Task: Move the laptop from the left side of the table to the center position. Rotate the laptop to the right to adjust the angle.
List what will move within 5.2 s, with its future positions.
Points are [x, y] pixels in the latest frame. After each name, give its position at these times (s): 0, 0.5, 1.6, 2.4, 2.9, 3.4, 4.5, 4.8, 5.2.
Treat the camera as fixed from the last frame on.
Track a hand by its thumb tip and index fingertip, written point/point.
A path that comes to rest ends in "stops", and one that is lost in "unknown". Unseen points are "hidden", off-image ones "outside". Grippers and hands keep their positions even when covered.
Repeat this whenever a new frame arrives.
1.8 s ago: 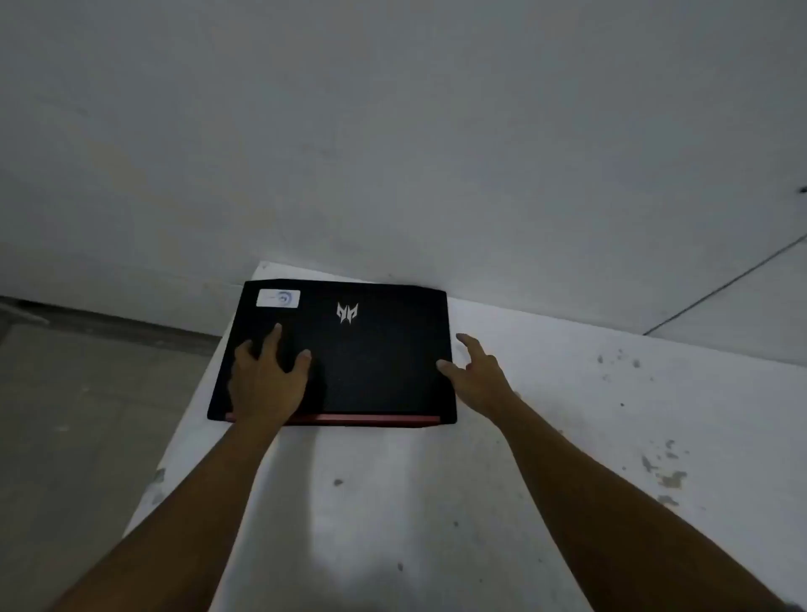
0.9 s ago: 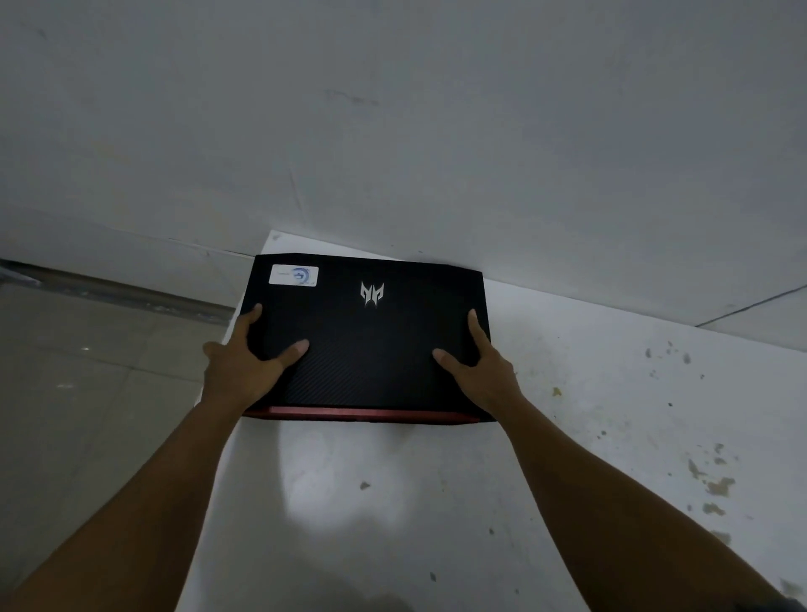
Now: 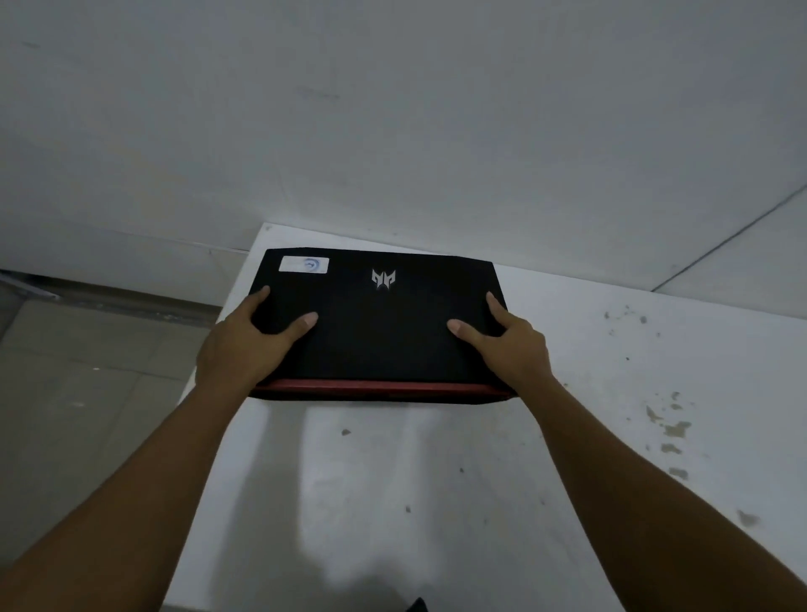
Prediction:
black laptop with red trim: [382, 322] [530, 433] [557, 606] outside [552, 599] [545, 593] [547, 605] [543, 590] [549, 593]
left hand: [315, 312]/[266, 287] [453, 425]/[371, 366] [492, 596]/[419, 511] outside/[431, 520] outside/[424, 506] outside/[416, 502] outside/[426, 544] [487, 583]/[427, 520] [473, 551]/[434, 485]
right hand: [454, 318]/[492, 293] [622, 436]/[652, 389] [647, 602]/[681, 546] [653, 604]/[684, 551] [644, 589]/[667, 534] [641, 582]/[662, 528] [648, 595]/[669, 541] [642, 598]/[662, 545] outside/[676, 581]

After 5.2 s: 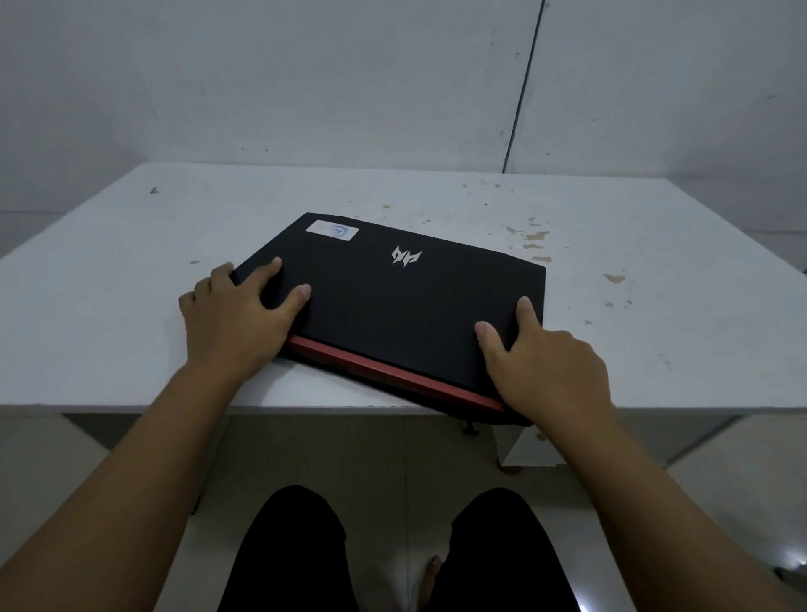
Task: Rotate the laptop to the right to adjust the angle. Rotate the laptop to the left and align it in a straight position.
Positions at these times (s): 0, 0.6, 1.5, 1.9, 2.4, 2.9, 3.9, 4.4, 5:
black laptop with red trim: [390, 303] [385, 301] [391, 284] [392, 286] [398, 288] [398, 283] [391, 278] [390, 274] [371, 276]
left hand: [304, 281]/[273, 259] [314, 289]/[320, 268] [515, 386]/[444, 310] [492, 420]/[467, 333] [399, 426]/[415, 335] [478, 389]/[403, 315] [513, 381]/[439, 302] [512, 371]/[461, 303] [449, 386]/[417, 311]
right hand: [489, 317]/[530, 288] [476, 269]/[503, 248] [502, 289]/[506, 267] [502, 288]/[509, 269] [489, 315]/[516, 294] [504, 295]/[526, 307] [507, 282]/[507, 288] [469, 255]/[462, 240] [456, 273]/[455, 258]

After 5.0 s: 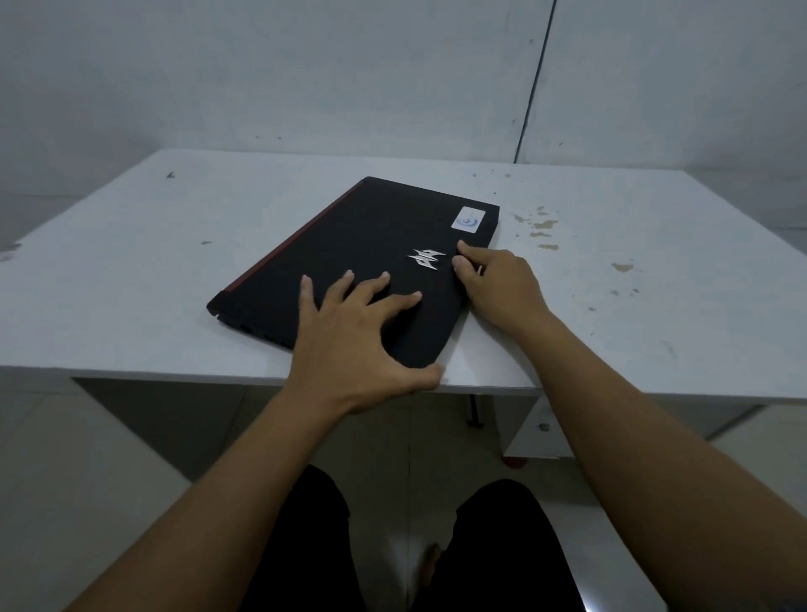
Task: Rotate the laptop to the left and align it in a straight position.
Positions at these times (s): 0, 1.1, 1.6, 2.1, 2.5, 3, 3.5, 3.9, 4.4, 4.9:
black laptop with red trim: [375, 256] [375, 258] [378, 257] [387, 262] [383, 265] [385, 275] [390, 278] [391, 280] [391, 291] [393, 296]
left hand: [446, 362]/[418, 291] [352, 286]/[336, 267] [430, 353]/[370, 274] [376, 366]/[358, 274] [380, 353]/[278, 272] [336, 308]/[294, 277] [294, 296]/[277, 265] [291, 290]/[276, 265] [291, 388]/[278, 275] [297, 389]/[272, 283]
right hand: [460, 256]/[460, 242] [458, 218]/[490, 209] [461, 226]/[484, 214] [475, 245]/[510, 234] [463, 243]/[488, 222] [470, 255]/[495, 235] [472, 283]/[507, 260] [482, 292]/[515, 267] [473, 361]/[513, 302] [481, 389]/[512, 303]

